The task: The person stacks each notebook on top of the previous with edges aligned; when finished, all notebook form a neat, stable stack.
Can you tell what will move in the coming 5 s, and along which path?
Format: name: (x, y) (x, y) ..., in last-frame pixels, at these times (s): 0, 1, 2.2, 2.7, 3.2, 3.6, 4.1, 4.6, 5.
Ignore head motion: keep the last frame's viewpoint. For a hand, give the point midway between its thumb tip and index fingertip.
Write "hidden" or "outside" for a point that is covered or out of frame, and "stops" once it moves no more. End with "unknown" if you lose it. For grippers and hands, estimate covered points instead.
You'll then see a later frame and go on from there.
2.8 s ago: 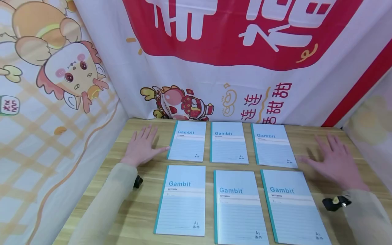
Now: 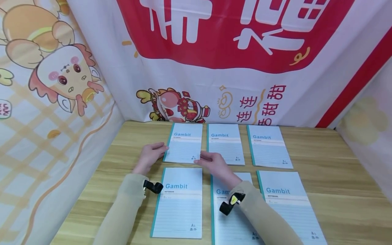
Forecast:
light blue Gambit notebook: (184, 143) (184, 143) (189, 139) (194, 139) (202, 137) (209, 137) (215, 138) (220, 139) (223, 139)
left hand: (163, 144) (165, 146) (169, 144) (174, 144) (183, 145) (188, 145) (193, 146) (199, 147) (202, 148)
right hand: (195, 155) (195, 155) (203, 153) (208, 151) (216, 150) (223, 150) (229, 151) (234, 150) (238, 151)

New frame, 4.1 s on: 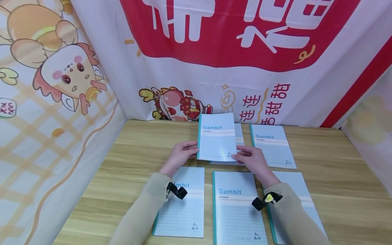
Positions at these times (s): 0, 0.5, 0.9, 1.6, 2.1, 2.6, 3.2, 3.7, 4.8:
light blue Gambit notebook: (217, 137) (223, 138) (226, 138) (227, 140) stops
left hand: (195, 145) (201, 146) (205, 147) (207, 149) (207, 150) (207, 150) (207, 151) (207, 151) (223, 146)
right hand: (231, 150) (237, 150) (240, 150) (242, 151) (241, 152) (241, 154) (240, 155) (240, 155) (268, 146)

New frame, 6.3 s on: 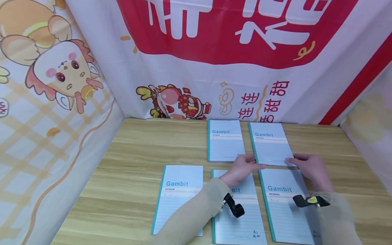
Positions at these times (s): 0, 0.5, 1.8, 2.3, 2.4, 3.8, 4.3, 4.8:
light blue Gambit notebook: (271, 144) (271, 143) (271, 143) (274, 139) (274, 139) (262, 139) (252, 140) (245, 140)
left hand: (259, 159) (258, 152) (259, 153) (259, 148) (258, 147) (243, 149) (233, 150) (224, 150)
right hand: (287, 157) (285, 158) (285, 157) (289, 153) (289, 153) (276, 150) (266, 152) (259, 152)

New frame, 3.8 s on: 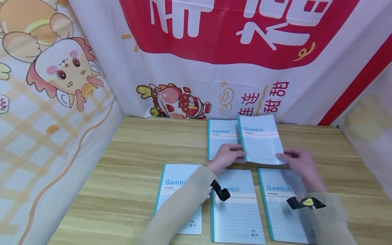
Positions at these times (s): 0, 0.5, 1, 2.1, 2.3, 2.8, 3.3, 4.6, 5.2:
light blue Gambit notebook: (262, 139) (252, 140) (245, 140) (231, 140) (230, 139) (227, 138) stops
left hand: (242, 149) (233, 150) (224, 150) (210, 151) (209, 150) (206, 148) stops
right hand: (275, 150) (265, 152) (258, 152) (243, 153) (242, 152) (239, 150) stops

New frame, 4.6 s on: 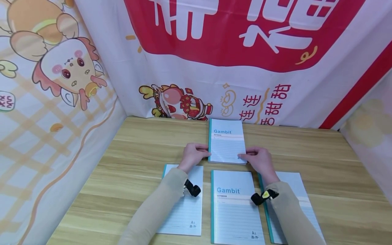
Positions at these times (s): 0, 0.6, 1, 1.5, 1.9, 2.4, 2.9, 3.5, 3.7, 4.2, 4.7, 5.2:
left hand: (207, 150) (206, 150) (206, 148) (197, 145) (186, 151) (168, 159) (160, 167) (158, 176) stops
right hand: (239, 152) (239, 151) (240, 150) (244, 151) (237, 156) (219, 169) (204, 182) (198, 190) stops

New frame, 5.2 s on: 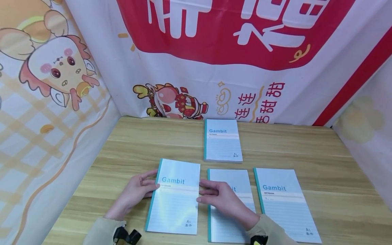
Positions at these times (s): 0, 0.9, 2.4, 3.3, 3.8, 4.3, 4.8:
light blue Gambit notebook: (175, 195) (187, 180) (207, 165) (216, 154) (220, 148) (222, 141) (224, 137)
left hand: (155, 177) (164, 165) (182, 154) (192, 162) (197, 155) (200, 148) (202, 142)
right hand: (196, 188) (204, 181) (223, 165) (232, 156) (236, 151) (238, 144) (239, 140)

